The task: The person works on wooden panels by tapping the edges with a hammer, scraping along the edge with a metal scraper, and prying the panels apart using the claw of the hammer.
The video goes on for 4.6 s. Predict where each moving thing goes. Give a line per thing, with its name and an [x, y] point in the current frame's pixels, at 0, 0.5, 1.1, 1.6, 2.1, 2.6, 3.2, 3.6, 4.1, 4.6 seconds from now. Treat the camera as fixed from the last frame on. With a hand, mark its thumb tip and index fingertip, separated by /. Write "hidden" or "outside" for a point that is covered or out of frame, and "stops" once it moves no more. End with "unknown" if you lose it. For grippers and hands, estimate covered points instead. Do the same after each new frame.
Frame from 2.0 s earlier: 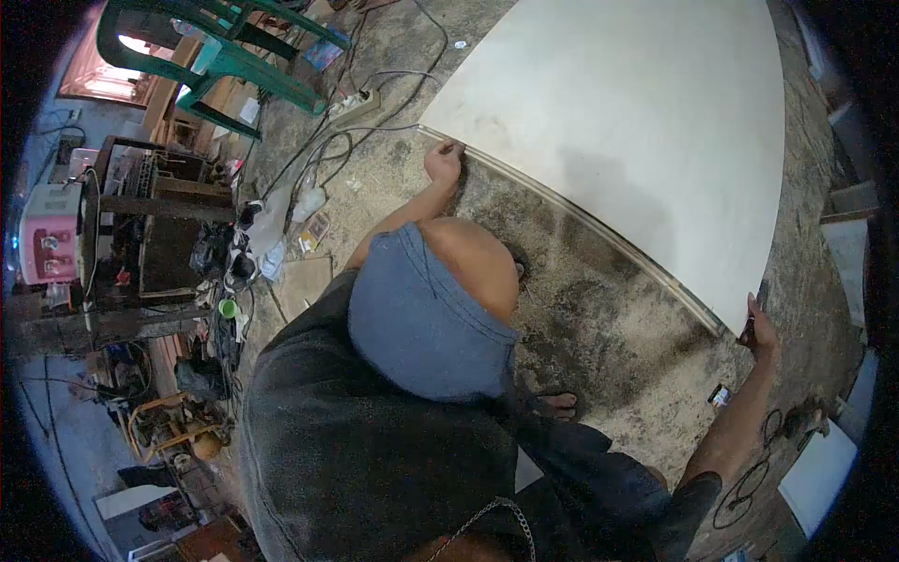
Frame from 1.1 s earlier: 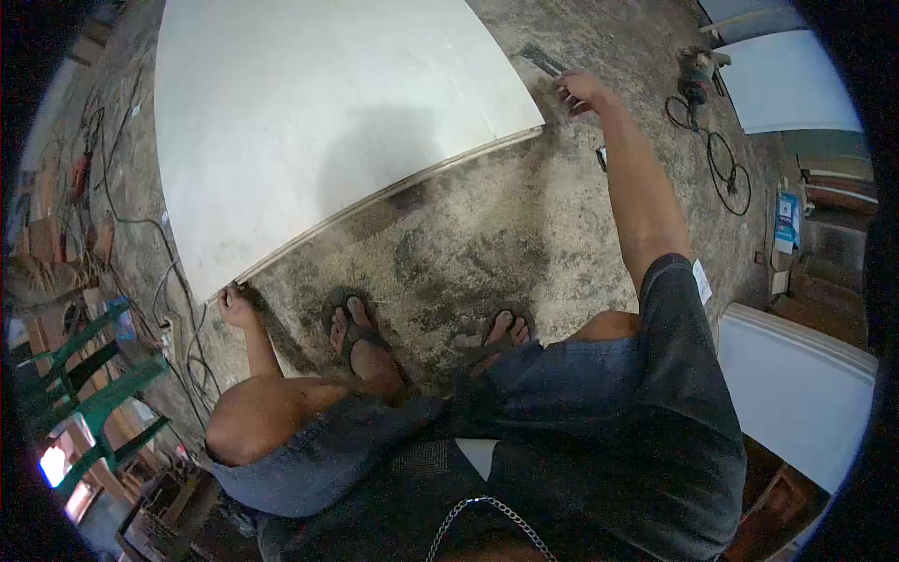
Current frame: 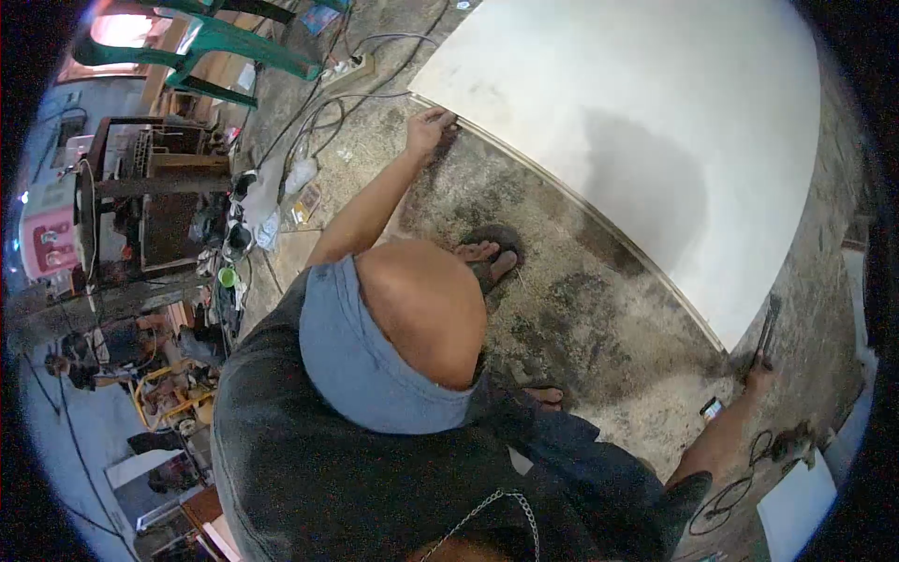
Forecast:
large white plywood panel: [653, 112] [657, 103] [704, 36] [723, 36] stops
dark slotted metal scraper: [767, 334] [762, 336] [754, 326] [749, 323] [755, 330] [756, 330] [759, 342] [765, 371] [757, 340] [754, 323]
left hand: [454, 108]/[455, 110] [445, 106]/[448, 104] [416, 84]/[431, 91] [407, 74]/[426, 83] [409, 72]/[421, 82] [410, 75]/[425, 83] [419, 88]/[437, 94] [432, 93]/[449, 99] [424, 85]/[445, 90] [418, 87]/[434, 87]
right hand: [755, 347]/[761, 356] [752, 348]/[756, 352] [761, 343]/[764, 344] [751, 343]/[753, 342] [758, 345]/[767, 346] [754, 331]/[766, 348] [759, 345]/[755, 350] [770, 393]/[759, 371] [756, 349]/[750, 350] [748, 328]/[754, 336]

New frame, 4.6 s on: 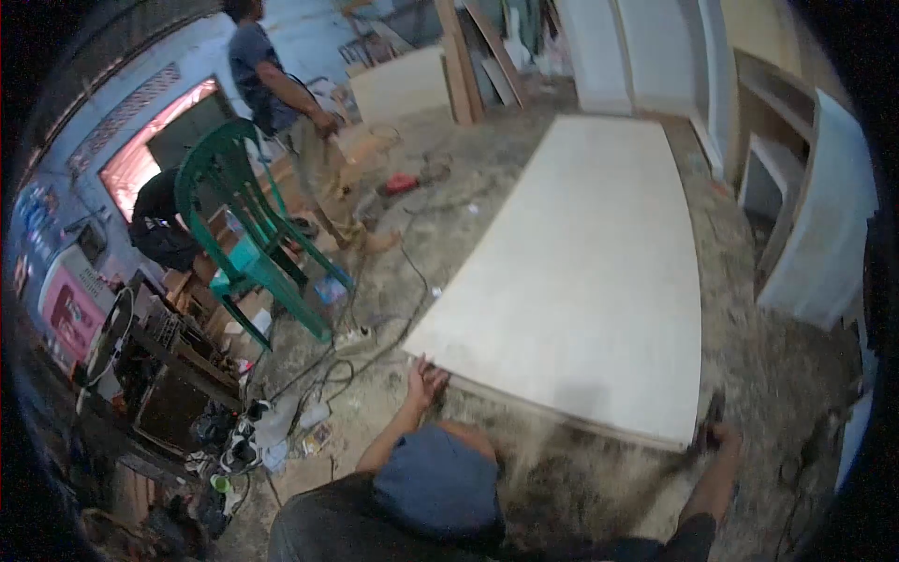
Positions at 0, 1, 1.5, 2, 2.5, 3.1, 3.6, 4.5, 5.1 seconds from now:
large white plywood panel: [590, 260] [596, 254] [578, 297] [554, 332] [536, 335] stops
dark slotted metal scraper: [714, 416] [713, 412] [735, 391] [512, 406] [450, 387] [446, 390] [447, 389] [436, 381] [441, 394]
left hand: [419, 351]/[426, 353] [438, 362]/[440, 367] [434, 361]/[440, 366] [435, 360]/[439, 369] [433, 354]/[431, 363] [423, 352]/[420, 359] stops
right hand: [709, 423]/[721, 424] [710, 415]/[723, 419] [727, 406]/[737, 404] [510, 422]/[525, 404] [442, 389]/[451, 386] [439, 391]/[447, 391] [439, 392]/[446, 392] [428, 384]/[432, 387] [432, 399]/[438, 400]

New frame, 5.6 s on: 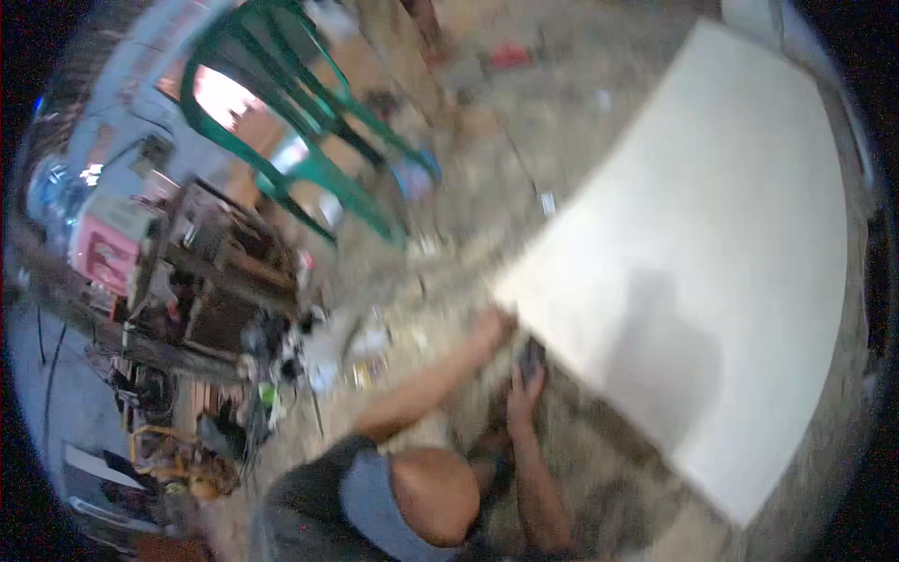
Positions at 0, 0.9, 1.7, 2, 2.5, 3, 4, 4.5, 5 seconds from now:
large white plywood panel: [709, 253] [748, 226] [751, 234] [750, 231] [713, 290] [686, 305] [680, 298] [678, 299] [685, 311]
dark slotted metal scraper: [531, 361] [545, 363] [541, 356] [543, 360] [551, 371] [555, 358] [551, 370] [553, 366] [556, 363]
right hand: [515, 366]/[533, 355] [531, 372]/[554, 361] [526, 364]/[544, 357] [531, 366]/[549, 359] [541, 378]/[559, 371] [573, 349]/[563, 347] [574, 340]/[564, 339] [572, 342]/[563, 343] [562, 358]/[564, 355]

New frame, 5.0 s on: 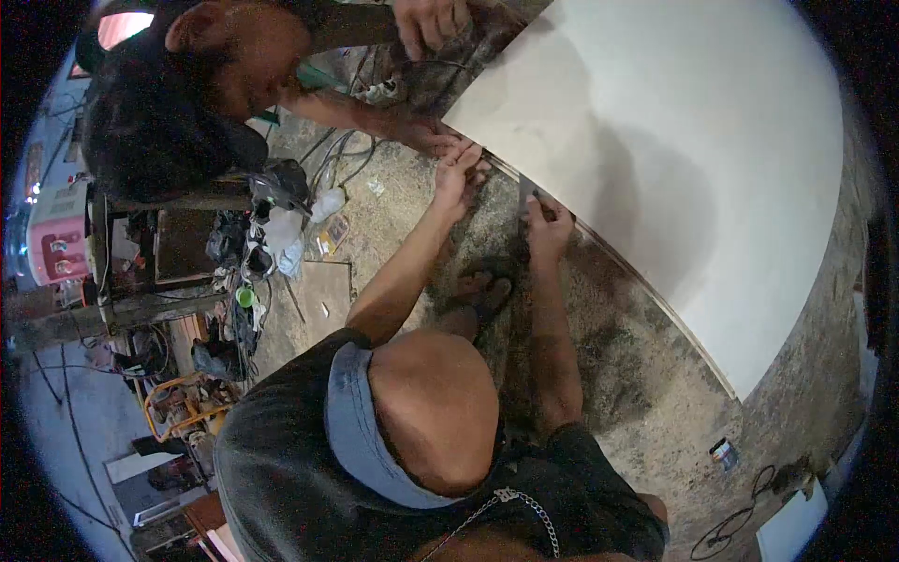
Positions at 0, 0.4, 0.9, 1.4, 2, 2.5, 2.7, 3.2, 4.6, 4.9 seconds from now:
large white plywood panel: [674, 148] [679, 151] [675, 150] [671, 154] [678, 147] [679, 148] [679, 151] [677, 160] [675, 188] [675, 188]
dark slotted metal scraper: [530, 197] [527, 202] [510, 193] [502, 196] [519, 198] [527, 199] [530, 201] [543, 206] [552, 216] [555, 217]
left hand: [476, 146]/[479, 135] [474, 149]/[478, 137] [468, 141]/[474, 129] [468, 141]/[472, 125] [472, 142]/[480, 138] [469, 138]/[476, 138] [467, 138]/[474, 138] [469, 135]/[480, 134] [492, 183]/[486, 182] [495, 239]/[481, 245]
right hand: [536, 191]/[539, 188] [516, 222]/[542, 214] [510, 205]/[515, 201] [498, 204]/[499, 200] [514, 206]/[516, 202] [519, 210]/[524, 204] [520, 213]/[524, 207] [538, 215]/[549, 205] [546, 220]/[563, 207] [548, 220]/[570, 207]

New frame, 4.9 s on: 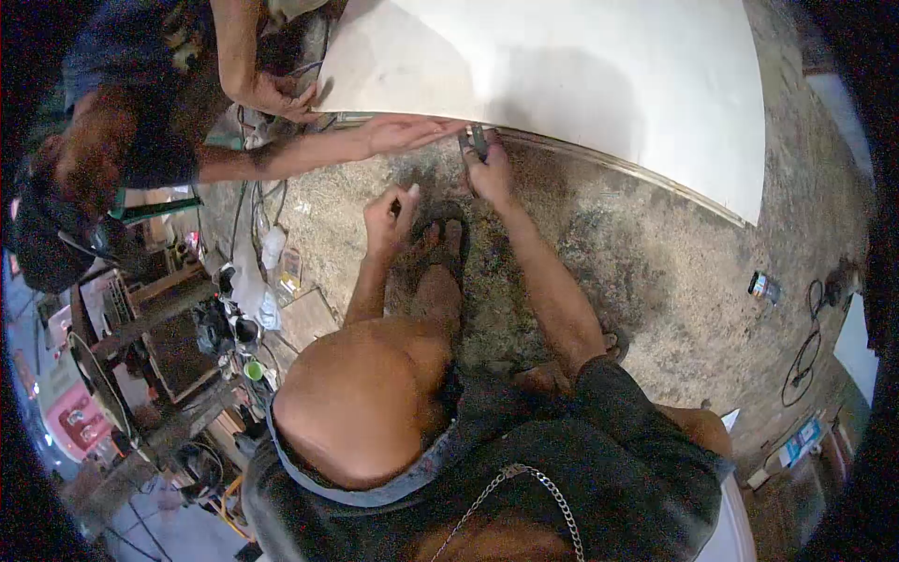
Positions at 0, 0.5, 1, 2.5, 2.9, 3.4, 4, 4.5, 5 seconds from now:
large white plywood panel: [562, 56] [562, 56] [599, 21] [588, 24] [616, 20] [619, 18] [619, 15] [659, 23] [668, 29]
dark slotted metal scraper: [476, 143] [593, 189] [709, 264] [681, 227] [706, 333] [709, 355] stops
yellow-handled claw hammer: hidden hidden [716, 442] [716, 442] [716, 442] [693, 433] [725, 427] [765, 370] [780, 358]
left hand: [416, 188]/[407, 201] [482, 218]/[473, 210] [551, 140]/[553, 138] [567, 127]/[562, 125] [591, 124]/[597, 139] [612, 123]/[610, 136] [608, 118]/[602, 128] [685, 152]/[680, 163] [680, 152]/[682, 165]
right hand: [462, 146]/[477, 124] [573, 194]/[586, 174] [677, 243]/[682, 225] [646, 219]/[652, 211] [665, 324]/[671, 316] [669, 414]/[672, 428] [691, 406]/[694, 400] [708, 311]/[712, 304] [734, 301]/[738, 294]

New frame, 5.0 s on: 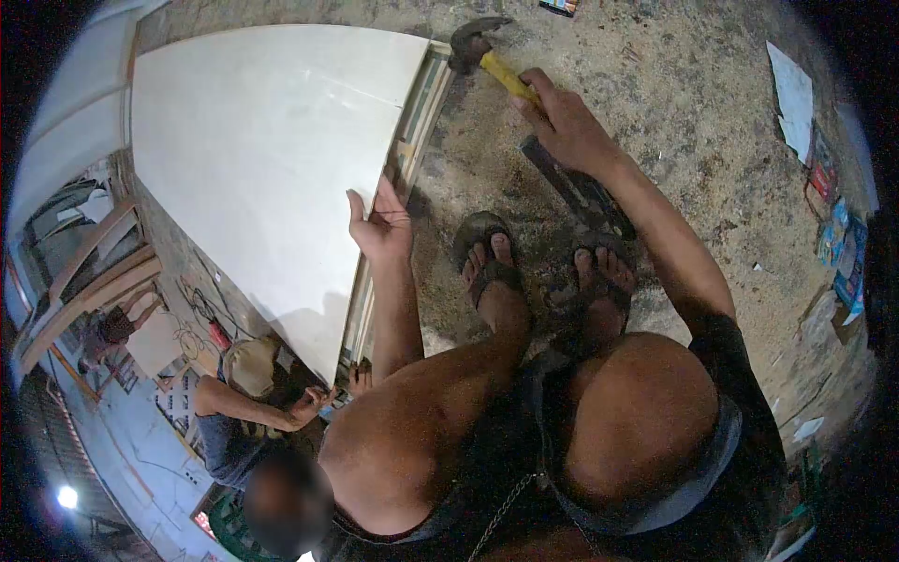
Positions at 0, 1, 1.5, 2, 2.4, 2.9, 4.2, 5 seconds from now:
large white plywood panel: [267, 162] [258, 164] [258, 167] [255, 170] [243, 183] [242, 194] [239, 189] [248, 180]
yellow-handled claw hammer: [514, 84] [485, 56] [483, 40] [562, 82] [640, 94] [613, 78] [591, 82] [591, 82]
wooden framed panel: [410, 162] [410, 162] [410, 162] [410, 162] [410, 162] [410, 162] [402, 107] [415, 108]
left hand: [349, 187]/[369, 171] [355, 121]/[375, 107] [357, 126]/[376, 109] [357, 128]/[378, 109] [347, 126]/[371, 107] [340, 131]/[361, 110] [325, 140]/[352, 115] [345, 131]/[368, 113]
right hand: [519, 100]/[522, 80] [499, 76]/[503, 51] [493, 64]/[505, 48] [564, 101]/[571, 94] [640, 107]/[644, 101] [617, 92]/[623, 89] [412, 63]/[442, 58] [420, 66]/[448, 58]

